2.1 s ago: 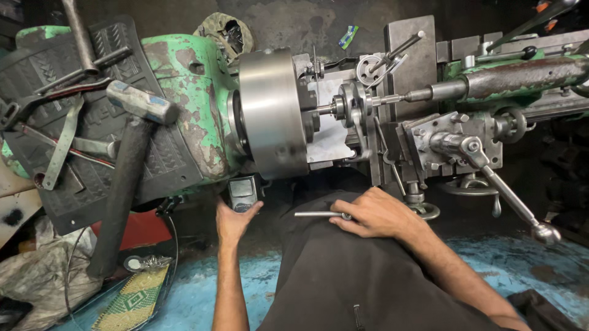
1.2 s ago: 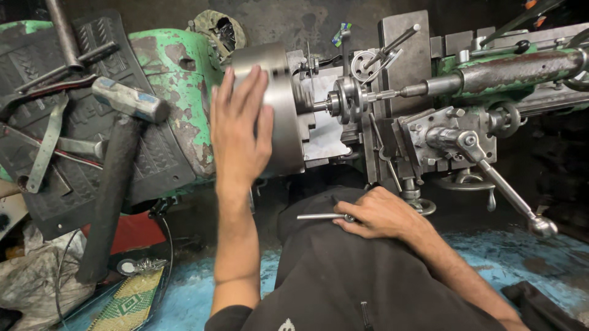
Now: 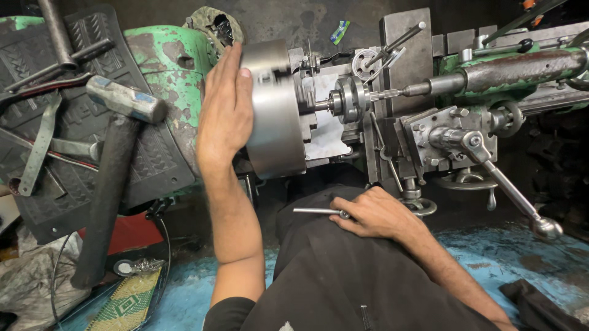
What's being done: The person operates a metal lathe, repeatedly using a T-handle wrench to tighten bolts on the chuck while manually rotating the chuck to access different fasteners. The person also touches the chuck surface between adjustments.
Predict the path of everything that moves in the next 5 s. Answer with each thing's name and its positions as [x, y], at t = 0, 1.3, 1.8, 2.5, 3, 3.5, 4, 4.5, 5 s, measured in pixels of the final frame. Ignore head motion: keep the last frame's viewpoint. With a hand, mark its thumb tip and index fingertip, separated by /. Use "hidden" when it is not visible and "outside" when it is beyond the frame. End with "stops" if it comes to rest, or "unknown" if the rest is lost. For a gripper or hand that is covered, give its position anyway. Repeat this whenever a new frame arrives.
steel T-handle chuck wrench: [339, 213] [344, 222] [348, 221] [356, 217] [360, 196] [306, 199] [300, 222] [305, 239] [295, 231]
left hand: [243, 69]/[235, 43] [237, 80]/[225, 58] [237, 79]/[220, 71] [278, 178]/[266, 180] [263, 171]/[254, 157] [259, 195]/[251, 174] [203, 283]/[220, 246] [242, 265]/[250, 266] [226, 261]/[231, 253]
right hand: [334, 220]/[340, 208] [339, 230]/[345, 217] [344, 230]/[348, 219] [355, 223]/[354, 210] [350, 210]/[361, 203] [320, 217]/[300, 196] [351, 232]/[306, 207] [348, 256]/[311, 247] [334, 248]/[292, 234]

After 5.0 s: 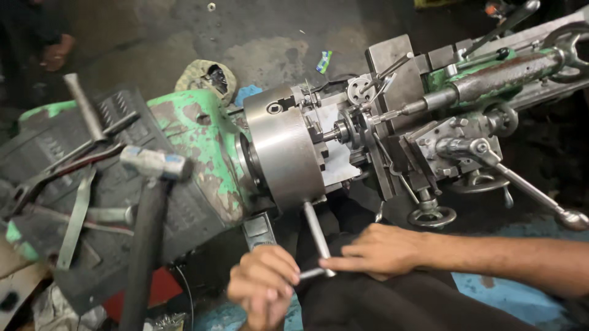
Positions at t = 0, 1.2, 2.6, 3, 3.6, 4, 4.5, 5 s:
steel T-handle chuck wrench: [326, 261] [371, 263] [370, 251] [370, 248] [367, 246] [366, 246] [369, 249] [376, 247]
left hand: [267, 304]/[270, 295] [274, 237]/[246, 230] [255, 161]/[241, 130] [254, 162]/[242, 132] [264, 166]/[245, 140] [287, 200]/[270, 187] [289, 211]/[267, 167] [272, 193]/[262, 170]
right hand: [366, 272]/[321, 264] [373, 264]/[357, 268] [383, 254]/[363, 248] [381, 248]/[361, 244] [378, 247]/[360, 242] [379, 246]/[359, 243] [383, 248]/[361, 246] [386, 246]/[367, 242]

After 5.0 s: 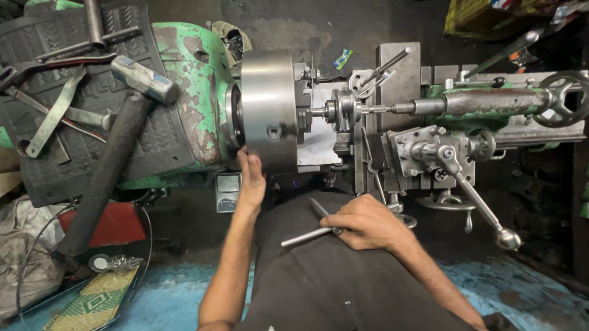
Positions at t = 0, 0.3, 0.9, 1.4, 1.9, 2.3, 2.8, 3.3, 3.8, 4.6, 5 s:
steel T-handle chuck wrench: [332, 229] [334, 225] [338, 225] [329, 214] [300, 144] [273, 177] [286, 203] [293, 239] [288, 211] [326, 252] [327, 261]
left hand: [251, 153]/[249, 134] [249, 164]/[235, 138] [252, 100]/[238, 74] [250, 98]/[237, 75] [249, 104]/[238, 89] [244, 145]/[236, 135] [262, 208]/[261, 204] [281, 255]/[289, 262] [280, 238]/[280, 237] [230, 196]/[209, 190] [243, 204]/[214, 193]
right hand: [342, 231]/[325, 222] [343, 227]/[329, 218] [342, 229]/[333, 218] [345, 220]/[328, 211] [309, 151]/[295, 140] [277, 187]/[267, 163] [314, 241]/[294, 212] [305, 256]/[302, 247] [306, 249]/[303, 238] [324, 260]/[321, 247] [324, 266]/[323, 255]

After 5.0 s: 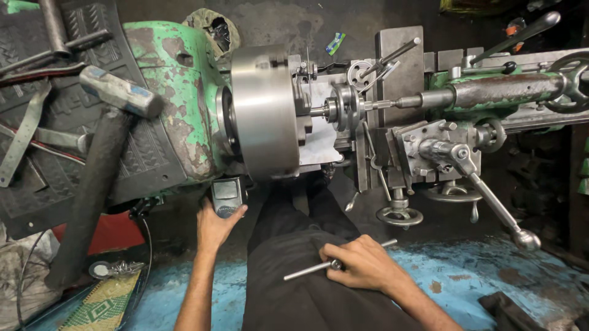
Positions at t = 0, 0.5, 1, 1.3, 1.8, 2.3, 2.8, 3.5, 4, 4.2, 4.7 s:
steel T-handle chuck wrench: [334, 264] [337, 263] [337, 259] [338, 259] [337, 257] [337, 255] [335, 248] [334, 247] [344, 232] [313, 184] [289, 190]
left hand: [243, 207]/[211, 196] [253, 199]/[234, 184] [308, 166]/[304, 163] [307, 161]/[305, 161] [307, 162]/[303, 162] [319, 198]/[309, 189] [299, 194]/[293, 189] [263, 154]/[246, 141] [259, 148]/[228, 139] [274, 167]/[258, 166] [244, 202]/[231, 199]
right hand: [332, 270]/[329, 258] [334, 271]/[332, 258] [335, 267]/[331, 251] [336, 268]/[333, 250] [336, 265]/[333, 249] [335, 262]/[331, 247] [335, 257]/[328, 242] [333, 255]/[329, 241] [333, 241]/[335, 231] [314, 196]/[312, 189] [302, 210]/[282, 186]

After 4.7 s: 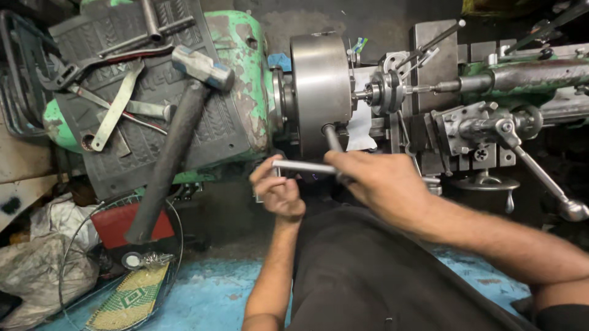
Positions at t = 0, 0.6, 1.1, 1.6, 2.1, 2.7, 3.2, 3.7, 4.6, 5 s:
steel T-handle chuck wrench: [335, 165] [336, 204] [326, 218] [329, 212] [366, 237] [367, 245] [367, 244] [372, 240] [373, 234] [375, 229]
round steel lathe chuck: [321, 97] [317, 92] [317, 92] [317, 92] [317, 92] [317, 92] [317, 92] [317, 92] [316, 91] [306, 99]
left hand: [290, 179]/[278, 176] [295, 236]/[297, 218] [284, 222]/[274, 218] [304, 237]/[282, 242] [280, 194]/[257, 185] [276, 202]/[242, 182] [280, 191]/[252, 177] [297, 177]/[296, 167] [286, 79]/[282, 52] [300, 166]/[288, 151]
right hand: [348, 183]/[332, 159] [366, 230]/[335, 208] [347, 240]/[329, 235] [343, 230]/[322, 213] [359, 244]/[360, 232] [360, 251]/[356, 236] [363, 249]/[358, 240] [368, 247]/[368, 239] [369, 241]/[369, 232] [369, 236]/[371, 227]

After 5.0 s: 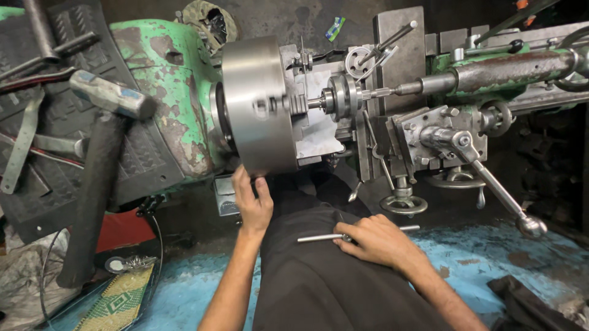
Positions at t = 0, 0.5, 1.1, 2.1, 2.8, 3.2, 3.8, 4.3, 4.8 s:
steel T-handle chuck wrench: [343, 236] [341, 236] [329, 224] [273, 160] [289, 225] [284, 236] [282, 254] [291, 242] [350, 228]
round steel lathe chuck: [260, 106] [261, 106] [266, 102] [271, 91] [260, 108] stops
left hand: [262, 176]/[248, 161] [255, 175]/[250, 160] [270, 155]/[261, 145] [259, 142]/[264, 140] [220, 272]/[242, 264] [232, 266]/[232, 260] unknown
right hand: [338, 244]/[340, 234] [334, 244]/[339, 233] [335, 233]/[325, 223] [277, 174]/[269, 150] [324, 241]/[295, 225] [315, 256]/[291, 250] [304, 252]/[288, 251] [303, 257]/[286, 242] [349, 235]/[345, 221]

